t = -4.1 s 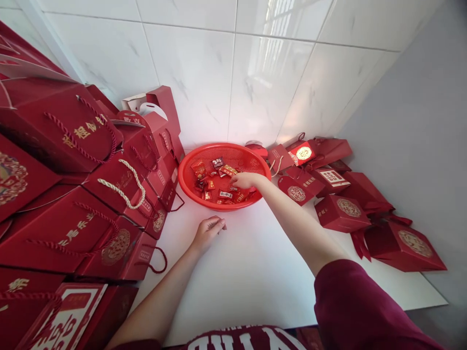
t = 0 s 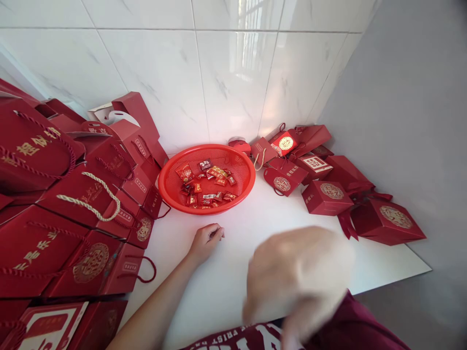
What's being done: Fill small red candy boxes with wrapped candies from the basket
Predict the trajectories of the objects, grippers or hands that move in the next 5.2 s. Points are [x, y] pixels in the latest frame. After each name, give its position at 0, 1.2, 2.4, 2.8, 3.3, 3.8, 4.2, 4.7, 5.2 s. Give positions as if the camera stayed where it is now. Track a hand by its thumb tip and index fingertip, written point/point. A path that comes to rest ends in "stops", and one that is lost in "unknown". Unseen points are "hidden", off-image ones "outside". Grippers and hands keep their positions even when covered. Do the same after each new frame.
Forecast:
small red candy box with cord handle: [285, 177] [239, 240] [234, 255] [246, 273] [234, 275] [227, 246] [229, 251] [230, 258] [232, 246]
left hand: [223, 229]/[222, 239] [203, 224]/[204, 230] [214, 235]/[209, 250] [223, 246]/[218, 252] [224, 252]/[218, 253] [206, 236]/[219, 227] [218, 239]/[231, 226] [215, 234]/[226, 224] [236, 286]/[233, 222]
right hand: [276, 328]/[255, 324] [261, 267]/[240, 196] [243, 233]/[252, 230] [242, 243]/[250, 251] [234, 247]/[244, 253] [242, 233]/[257, 244] [235, 236]/[253, 243] [245, 287]/[224, 227] [241, 267]/[231, 212]

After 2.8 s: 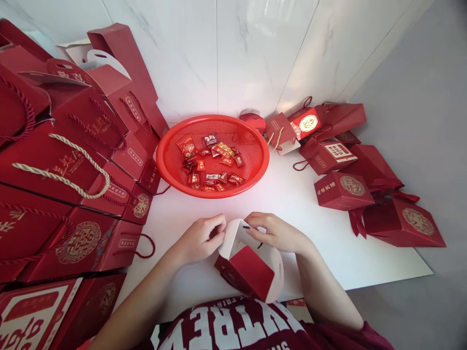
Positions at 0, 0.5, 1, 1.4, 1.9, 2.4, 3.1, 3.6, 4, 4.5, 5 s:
small red candy box with cord handle: [248, 262] [237, 265] [230, 235] [231, 238] [232, 246] [235, 234] [232, 225] [234, 225] [233, 226] [235, 230] [232, 231]
left hand: [226, 233]/[220, 239] [226, 239]/[220, 241] [207, 220]/[222, 212] [220, 224]/[235, 212] [217, 219]/[229, 209] [237, 276]/[239, 210] [231, 252]/[226, 202] [232, 258]/[226, 199] [231, 251]/[227, 201] [231, 257]/[232, 206] [230, 258]/[232, 207]
right hand: [246, 231]/[254, 240] [239, 239]/[249, 245] [248, 222]/[263, 236] [239, 223]/[258, 232] [247, 277]/[229, 214] [242, 254]/[237, 198] [241, 256]/[237, 202] [242, 253]/[236, 203] [245, 255]/[237, 200] [259, 174]/[248, 173] [234, 189]/[235, 183]

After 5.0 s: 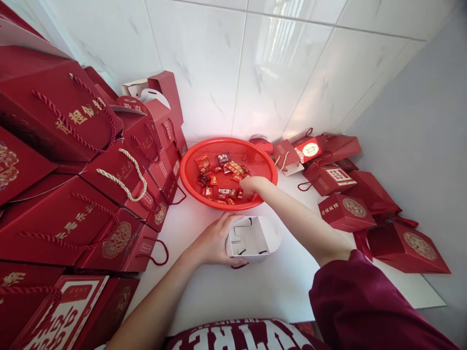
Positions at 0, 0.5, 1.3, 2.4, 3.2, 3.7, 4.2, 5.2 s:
small red candy box with cord handle: [248, 238] [249, 239] [246, 241] [245, 242] [241, 242] [243, 242] [245, 241] [237, 239]
red candy with gold label: hidden [246, 179] [244, 237] [237, 241] [231, 239] stops
dark red wrapped candy: hidden hidden hidden hidden hidden [224, 168] [253, 204] hidden
left hand: [245, 267]/[247, 217] [245, 266]/[247, 217] [243, 267]/[243, 215] [244, 271]/[247, 219] [236, 273]/[239, 218] [238, 269]/[244, 219] [237, 265]/[241, 215] [235, 263]/[241, 217]
right hand: [245, 203]/[246, 197] [244, 183]/[249, 188] [249, 234]/[245, 236] [245, 248]/[243, 256] [203, 182]/[197, 178] [228, 170]/[223, 167] [258, 205]/[250, 204] [242, 242]/[238, 240]

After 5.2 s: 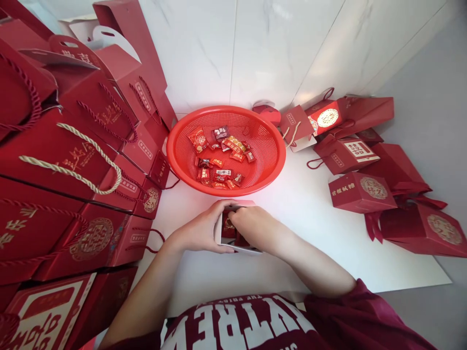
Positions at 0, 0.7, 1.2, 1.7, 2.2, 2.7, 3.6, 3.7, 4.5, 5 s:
small red and white candy: hidden hidden hidden hidden [240, 182] [256, 178] [253, 163] [250, 165] hidden hidden
right hand: [241, 230]/[236, 227] [240, 240]/[240, 243] [255, 167]/[244, 172] [230, 182]/[234, 187] [243, 188]/[231, 185] [260, 182]/[246, 164] [258, 169]/[254, 162] [257, 168]/[252, 162] [222, 167]/[208, 168] [217, 183]/[204, 177]

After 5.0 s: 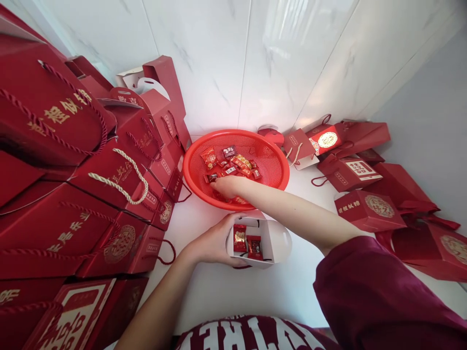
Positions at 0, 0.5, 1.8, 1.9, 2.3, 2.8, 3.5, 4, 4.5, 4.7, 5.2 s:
red wrapped candy: hidden [248, 179] [262, 180] [259, 175] hidden hidden hidden hidden hidden hidden hidden
right hand: [228, 197]/[215, 191] [245, 183]/[238, 188] [255, 185]/[262, 193] [256, 180]/[260, 180] [238, 180]/[229, 176] [216, 198]/[210, 198] [239, 204]/[228, 211] [247, 202]/[231, 192] [255, 207]/[245, 206] [249, 181]/[240, 177] [225, 197]/[224, 196]

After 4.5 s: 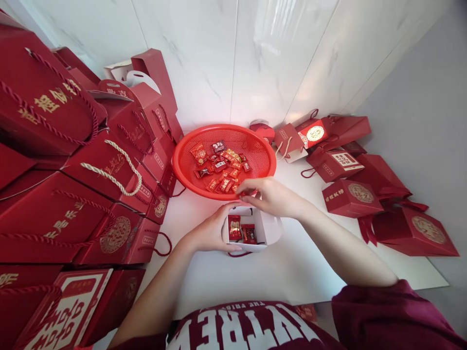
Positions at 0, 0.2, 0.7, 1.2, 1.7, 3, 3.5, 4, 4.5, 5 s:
small red candy box with cord handle: [246, 229] [246, 228] [245, 229] [246, 229] [246, 229] [243, 230] [242, 239] [249, 245] [257, 251] [239, 250]
orange-red candy packet: hidden hidden hidden [228, 183] [251, 206] [248, 227] [248, 231] [248, 231] hidden hidden
left hand: [240, 253]/[242, 205] [240, 253]/[242, 206] [241, 254]/[242, 204] [241, 254]/[241, 204] [241, 253]/[242, 205] [244, 251]/[244, 203] [235, 257]/[234, 199] [217, 229]/[227, 212] [229, 247]/[246, 238] [210, 228]/[228, 229]
right hand: [246, 197]/[237, 196] [240, 173]/[232, 170] [218, 191]/[217, 190] [226, 189]/[226, 194] [251, 213]/[246, 214] [254, 221]/[248, 219] [285, 205]/[278, 207] [263, 267]/[262, 225] [267, 241]/[263, 222] [249, 269]/[246, 240]

